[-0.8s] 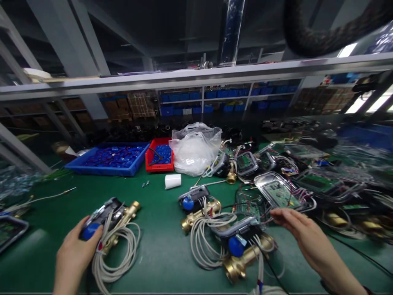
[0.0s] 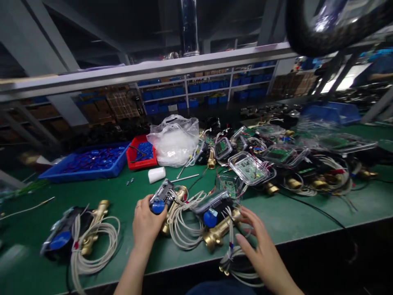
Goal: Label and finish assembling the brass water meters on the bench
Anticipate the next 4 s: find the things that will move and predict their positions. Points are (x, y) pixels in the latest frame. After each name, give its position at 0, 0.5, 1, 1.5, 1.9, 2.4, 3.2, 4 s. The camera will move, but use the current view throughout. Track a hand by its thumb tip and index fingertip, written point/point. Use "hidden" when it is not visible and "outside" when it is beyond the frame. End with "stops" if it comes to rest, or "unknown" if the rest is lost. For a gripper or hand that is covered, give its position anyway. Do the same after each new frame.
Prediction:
brass water meter with blue cap and coiled cable: (168, 202) (136, 224) (126, 226) (136, 223) (132, 226) (135, 229) (118, 231) (60, 226)
brass water meter with blue cap and clear housing: (216, 216) (204, 225) (196, 238) (195, 239) (200, 235) (195, 230) (163, 221) (114, 210)
left hand: (163, 204)/(154, 196) (128, 227)/(120, 216) (115, 233)/(104, 225) (129, 225)/(117, 217) (127, 230)/(108, 224) (125, 251)/(112, 241) (108, 250)/(95, 247) (125, 228)/(127, 216)
right hand: (239, 231)/(241, 212) (215, 229)/(211, 216) (207, 233)/(202, 221) (209, 233)/(202, 219) (208, 236)/(203, 218) (202, 237)/(193, 213) (167, 221)/(157, 200) (161, 222)/(153, 206)

